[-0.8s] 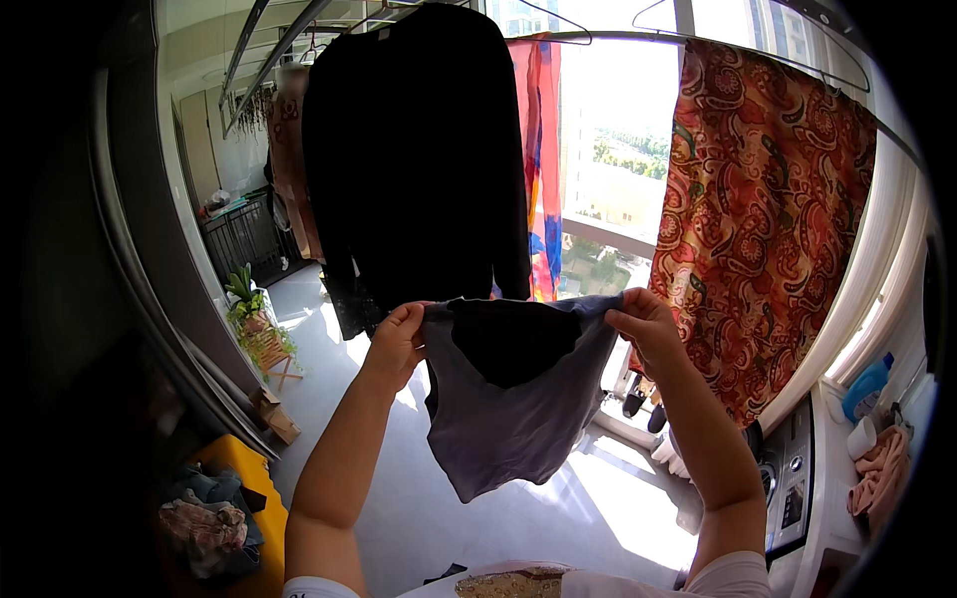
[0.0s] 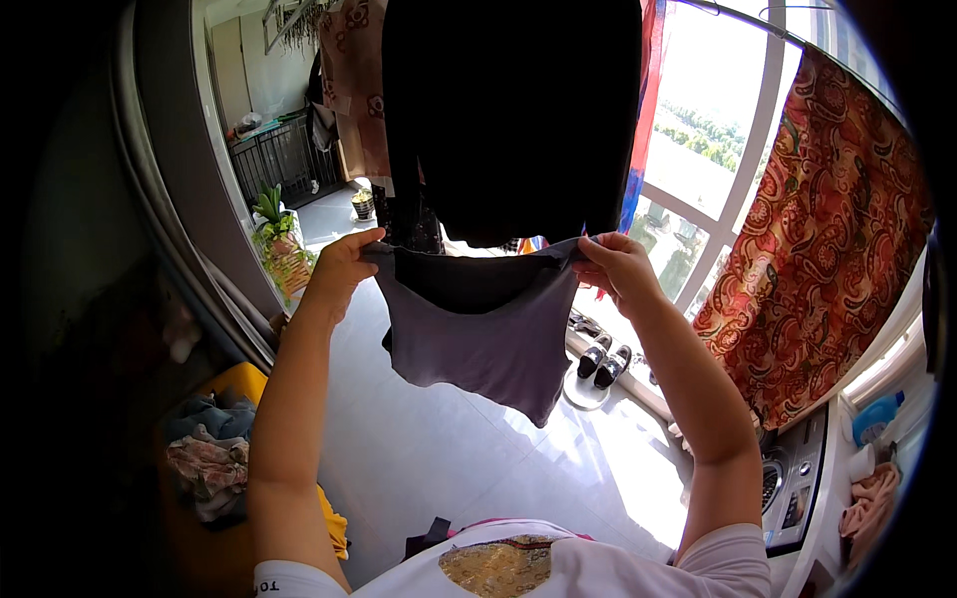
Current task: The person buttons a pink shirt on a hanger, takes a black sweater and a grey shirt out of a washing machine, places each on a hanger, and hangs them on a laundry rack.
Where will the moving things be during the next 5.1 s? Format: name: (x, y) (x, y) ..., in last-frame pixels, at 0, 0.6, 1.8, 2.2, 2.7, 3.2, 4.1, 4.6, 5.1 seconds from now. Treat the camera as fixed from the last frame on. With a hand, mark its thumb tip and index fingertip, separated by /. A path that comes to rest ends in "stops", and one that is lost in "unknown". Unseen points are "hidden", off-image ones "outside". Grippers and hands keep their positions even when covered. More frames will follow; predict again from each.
grey sleeveless shirt: (478, 326) (368, 296) (259, 121) (285, 132) (314, 54) (304, 64) stops
left hand: (378, 266)/(381, 231) (299, 249)/(291, 250) (235, 121)/(225, 116) (277, 116)/(271, 109) (286, 21)/(290, 14) (291, 50)/(294, 49) (278, 30)/(278, 31) (282, 37)/(291, 36) (280, 33)/(292, 31)
right hand: (583, 237)/(588, 245) (439, 208)/(445, 213) (299, 106)/(306, 96) (307, 114)/(304, 95) (299, 5)/outside (303, 18)/(315, 10) outside (308, 23)/(315, 23) (280, 16)/(280, 23)

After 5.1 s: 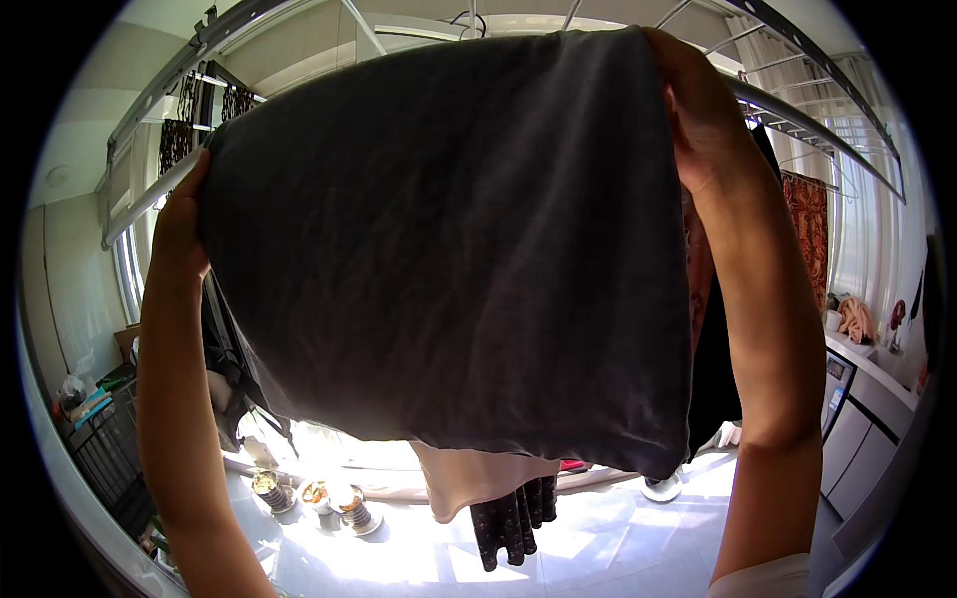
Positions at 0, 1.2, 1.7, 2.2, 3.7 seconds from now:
grey sleeveless shirt: (456, 247) (475, 239) (455, 229) (445, 217) hidden
left hand: (206, 149)/(233, 155) (281, 175)/(262, 167) (259, 212)/(282, 213) (307, 428)/(315, 419) (813, 386)/(810, 377)
right hand: (626, 39)/(628, 64) (622, 103)/(645, 59) (634, 146)/(622, 148) (680, 340)/(700, 300) (820, 410)/(817, 411)

